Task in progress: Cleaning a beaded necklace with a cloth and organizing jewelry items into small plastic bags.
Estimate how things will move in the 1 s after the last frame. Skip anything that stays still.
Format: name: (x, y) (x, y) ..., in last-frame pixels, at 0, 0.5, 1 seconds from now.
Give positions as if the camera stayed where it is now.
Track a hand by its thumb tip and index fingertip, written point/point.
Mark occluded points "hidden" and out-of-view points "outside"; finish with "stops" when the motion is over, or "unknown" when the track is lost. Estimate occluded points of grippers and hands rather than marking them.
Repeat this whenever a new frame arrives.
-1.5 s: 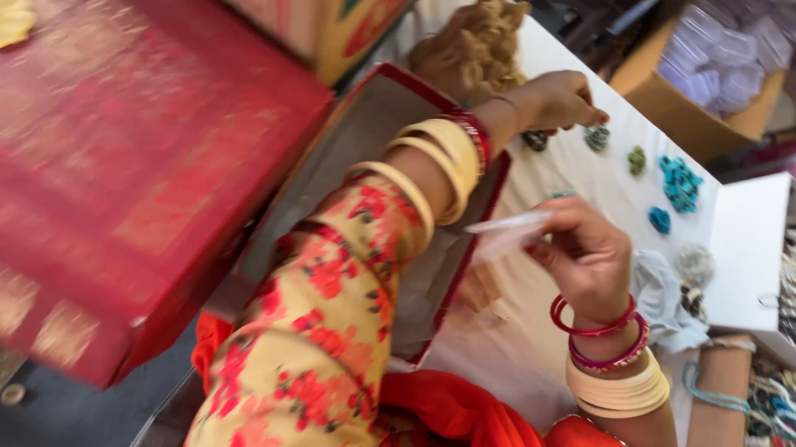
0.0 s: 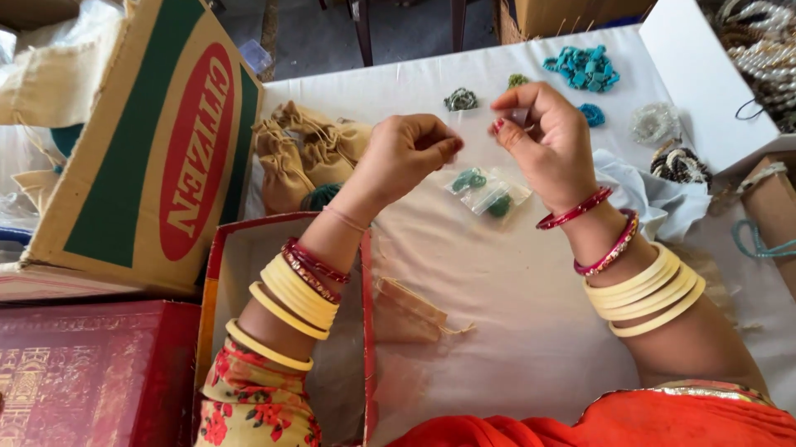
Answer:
small clear plastic zip bag: (479, 130) (450, 160) (457, 164)
left hand: (459, 142)/(454, 145) (459, 143)/(449, 162) (468, 168)/(444, 142)
right hand: (496, 120)/(497, 109) (453, 164)/(453, 145) (478, 147)/(470, 145)

